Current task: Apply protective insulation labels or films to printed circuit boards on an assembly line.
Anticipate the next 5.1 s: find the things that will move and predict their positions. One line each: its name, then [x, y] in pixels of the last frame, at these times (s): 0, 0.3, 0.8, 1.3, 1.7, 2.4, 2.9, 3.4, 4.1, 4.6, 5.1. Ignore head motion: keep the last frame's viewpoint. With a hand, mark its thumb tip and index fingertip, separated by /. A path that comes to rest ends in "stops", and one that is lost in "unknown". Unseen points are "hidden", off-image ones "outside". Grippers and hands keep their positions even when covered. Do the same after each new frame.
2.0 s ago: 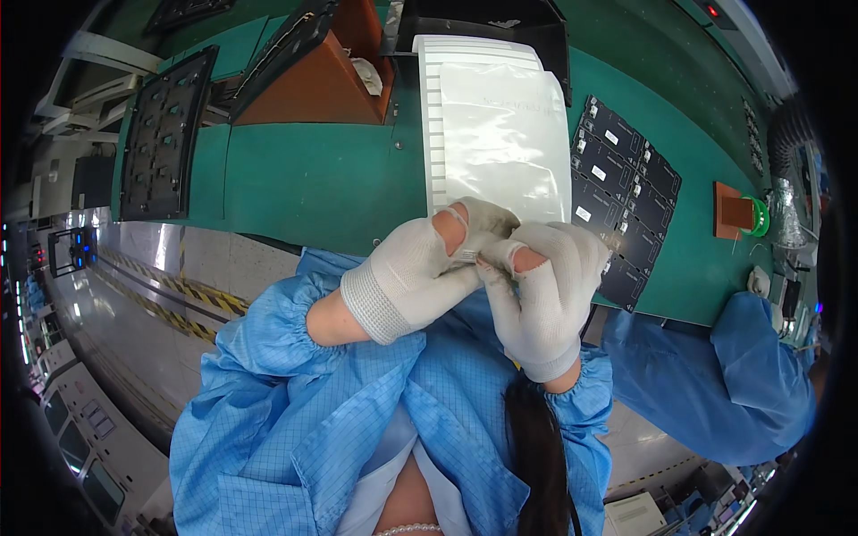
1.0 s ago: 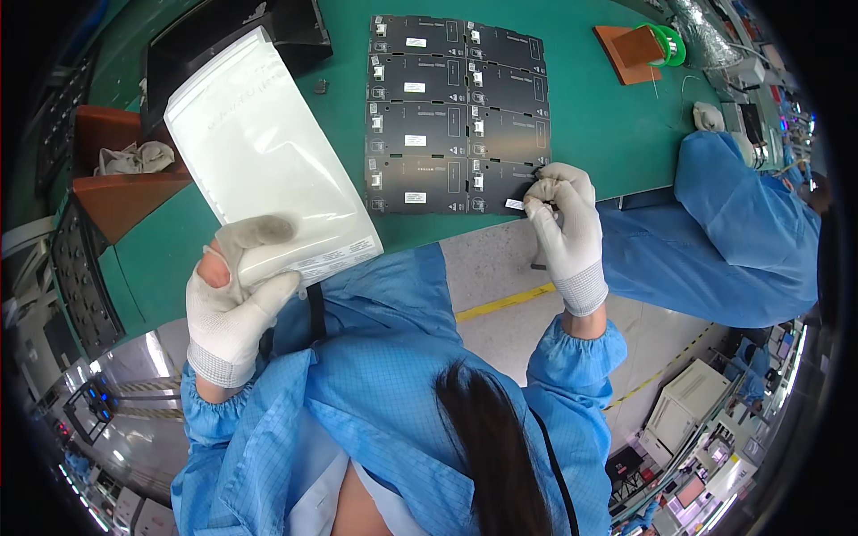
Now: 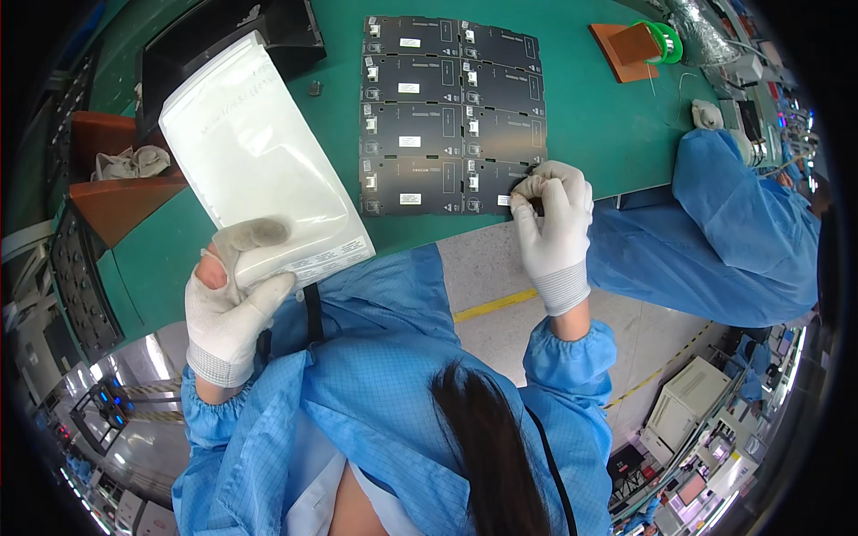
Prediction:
white label backing strip: [265, 167] [297, 148] [286, 143] [286, 142] [289, 140] [269, 157] [265, 158] [272, 152] [302, 136] [315, 129] [315, 129]
black carrier tray: [83, 284] [83, 284] [83, 284] [83, 284] [83, 284] [83, 284] [83, 284] [83, 284] [83, 284] [83, 284] [98, 250]
left hand: [282, 286]/[267, 232] [301, 281]/[300, 229] [293, 275]/[289, 233] [291, 268]/[289, 235] [292, 264]/[285, 226] [291, 270]/[279, 231] [289, 269]/[274, 228] [292, 268]/[278, 225] [309, 259]/[306, 218] [278, 355]/[259, 268] [87, 324]/[92, 341]
right hand: [524, 200]/[529, 195] [561, 195]/[588, 158] [371, 245]/[359, 216] [369, 239]/[361, 212] [370, 236]/[362, 220] [537, 150]/[537, 146] [529, 152]/[530, 147] [522, 148]/[532, 145] [374, 239]/[358, 218] [568, 149]/[558, 128] [593, 102]/[579, 91]

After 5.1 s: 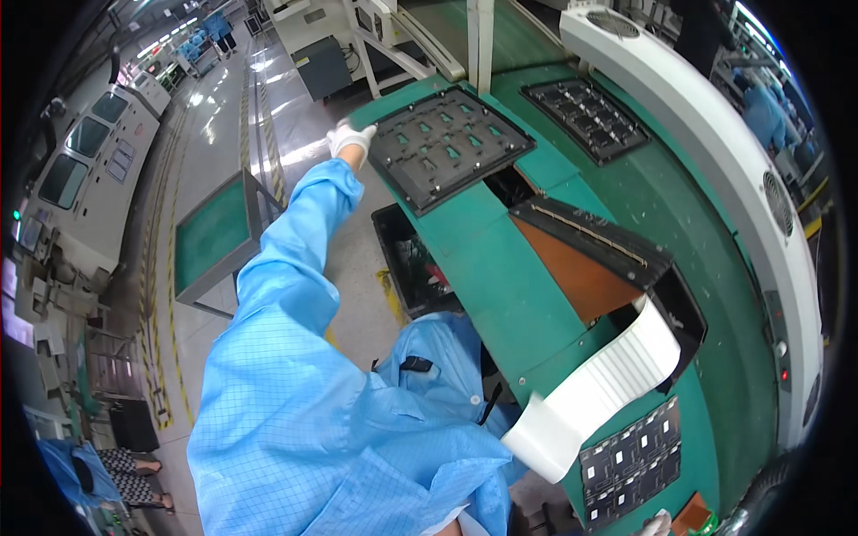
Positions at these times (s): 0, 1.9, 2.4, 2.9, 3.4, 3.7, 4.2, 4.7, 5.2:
white label backing strip: [597, 389] [597, 389] [569, 379] [581, 350] [584, 351] [584, 351] [583, 352] [595, 363] [614, 383]
black carrier tray: [446, 145] [206, 275] hidden hidden hidden hidden hidden hidden hidden
small white label: hidden [674, 477] [647, 492] [647, 480] stops
left hand: [374, 127]/[352, 129] [359, 325]/[364, 311] [508, 426]/[533, 417] [542, 355]/[545, 350] [544, 354]/[545, 347] [540, 355]/[546, 341] [537, 356]/[547, 343] [577, 379]/[581, 355] [597, 424]/[627, 366]
right hand: [667, 517]/[666, 508] [671, 497]/[673, 490] [644, 500]/[646, 497] [644, 486]/[646, 485] [642, 487]/[645, 486] [643, 486]/[646, 486] [643, 485]/[646, 486] [649, 493]/[682, 486] [611, 463]/[627, 446]

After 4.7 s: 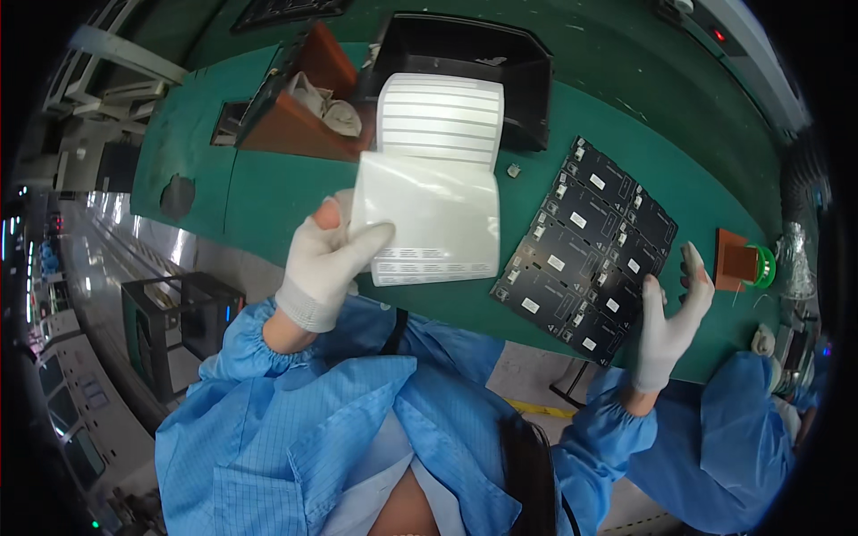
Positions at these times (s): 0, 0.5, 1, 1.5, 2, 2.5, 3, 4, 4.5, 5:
white label backing strip: [432, 185] [467, 189] [459, 194] [462, 192] [451, 186] [446, 180] [442, 178] [433, 176] [415, 292] [415, 292]
black circuit board panel: [590, 252] [590, 252] [590, 252] [590, 252] [590, 252] [590, 252] [590, 252] [590, 252] [587, 255] [650, 323]
small white label: hidden hidden hidden hidden [658, 247] [644, 229] [642, 226] [642, 223] hidden hidden
left hand: [384, 230]/[383, 198] [422, 273]/[412, 171] [444, 296]/[461, 257] [451, 298]/[468, 260] [414, 289]/[421, 243] [405, 276]/[409, 232] unknown
right hand: [646, 280]/[686, 248] [530, 290]/[543, 252] [498, 296]/[509, 272] [499, 294]/[510, 283] [672, 257]/[671, 256] [655, 235]/[653, 230] [652, 233]/[653, 227] [651, 229]/[666, 224] [631, 211]/[650, 190] [699, 308]/[711, 285]

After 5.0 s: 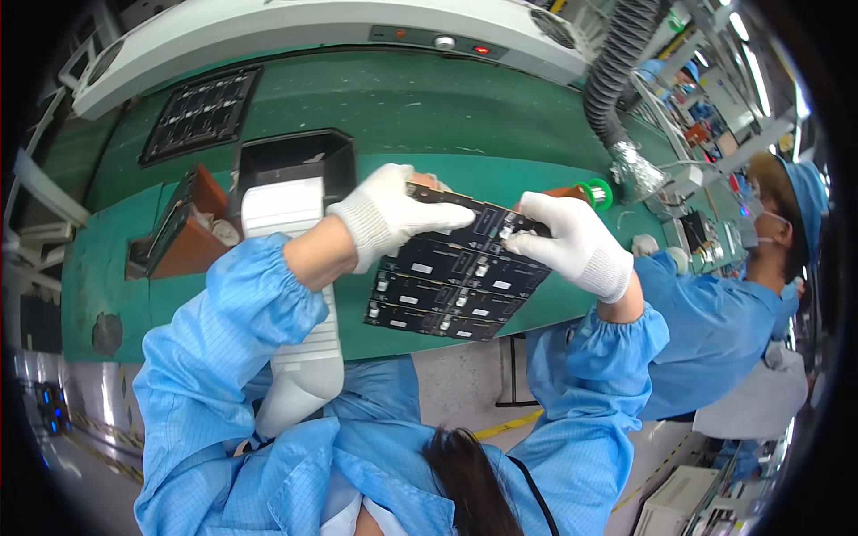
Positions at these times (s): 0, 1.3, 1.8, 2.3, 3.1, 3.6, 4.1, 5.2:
black circuit board panel: [459, 265] [480, 201] [429, 131] [423, 101] [442, 105] stops
black circuit board panel: [201, 113] [201, 113] [201, 113] [201, 113] [221, 105] [228, 99] [124, 180] [65, 334]
black carrier tray: [201, 115] [201, 115] [201, 115] [201, 115] [220, 109] [222, 102] [131, 183] [78, 320]
left hand: [470, 223]/[460, 214] [428, 268]/[474, 249] [319, 277]/[367, 177] [95, 202]/[114, 193] [152, 132]/[164, 142] [155, 126]/[165, 123] [95, 221]/[108, 213] [113, 352]/[107, 359]
right hand: [514, 243]/[517, 224] [479, 218]/[455, 207] [473, 160]/[460, 140] [438, 105]/[437, 102] [412, 182]/[410, 177] [406, 181]/[403, 182] [433, 182]/[428, 180] [441, 163]/[433, 165]

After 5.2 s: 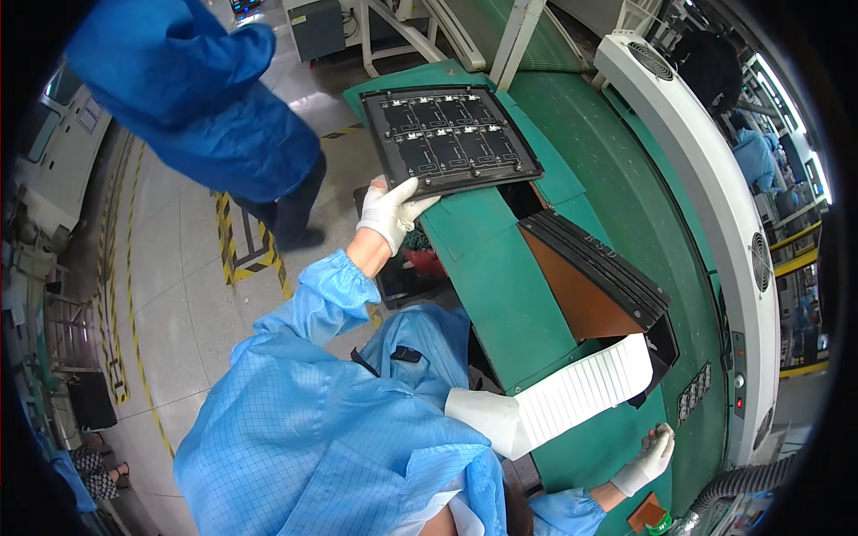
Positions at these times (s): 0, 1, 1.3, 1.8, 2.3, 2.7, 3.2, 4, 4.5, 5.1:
black circuit board panel: [449, 134] [445, 133] [445, 132] [448, 136] [457, 148] [460, 153] [468, 156] [493, 140] [514, 196] [654, 175]
black carrier tray: [450, 138] [447, 140] [449, 144] [450, 148] [458, 158] [459, 164] [466, 166] [466, 166] [466, 166] [441, 141]
left hand: [414, 183]/[401, 175] [376, 147]/[384, 140] [385, 107]/[379, 91] [387, 103]/[391, 92] [473, 98]/[468, 87] [496, 105]/[494, 94] [499, 120]/[504, 116] [498, 101]/[490, 94] [551, 197]/[556, 186] [469, 195]/[477, 186]
right hand: [667, 434]/[662, 427] [415, 225]/[432, 191] [463, 187]/[476, 173] [472, 187]/[480, 184] [517, 179]/[522, 165] [511, 181]/[521, 167] [471, 303]/[480, 272] [609, 413]/[627, 378] [570, 174]/[562, 201] [700, 235]/[706, 225]

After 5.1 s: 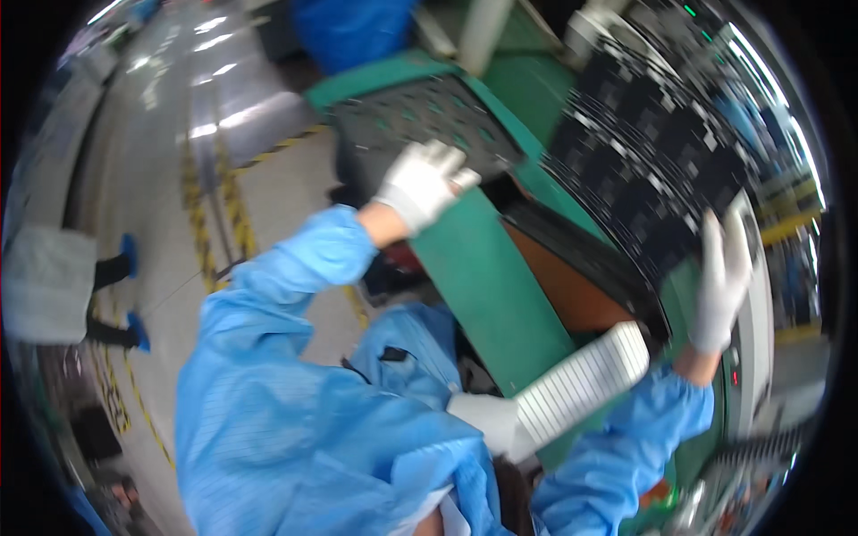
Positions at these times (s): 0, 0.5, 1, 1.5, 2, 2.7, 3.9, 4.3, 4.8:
black circuit board panel: [646, 158] [632, 187] [631, 186] [630, 185] [630, 231] [603, 179] [606, 280] [684, 399] [591, 478]
left hand: [457, 190]/[464, 181] [453, 177]/[477, 161] [456, 179]/[473, 158] [457, 179]/[474, 158] [468, 184]/[482, 155] [579, 159]/[576, 137] [546, 312]/[594, 289] [566, 472]/[590, 468] [451, 417]/[466, 392]
right hand: [707, 226]/[711, 215] [691, 214]/[693, 215] [687, 215]/[686, 208] [686, 218]/[687, 214] [686, 246]/[682, 265] [732, 368]/[706, 357] [587, 445]/[631, 371] [654, 480]/[684, 468] [645, 489]/[638, 482]

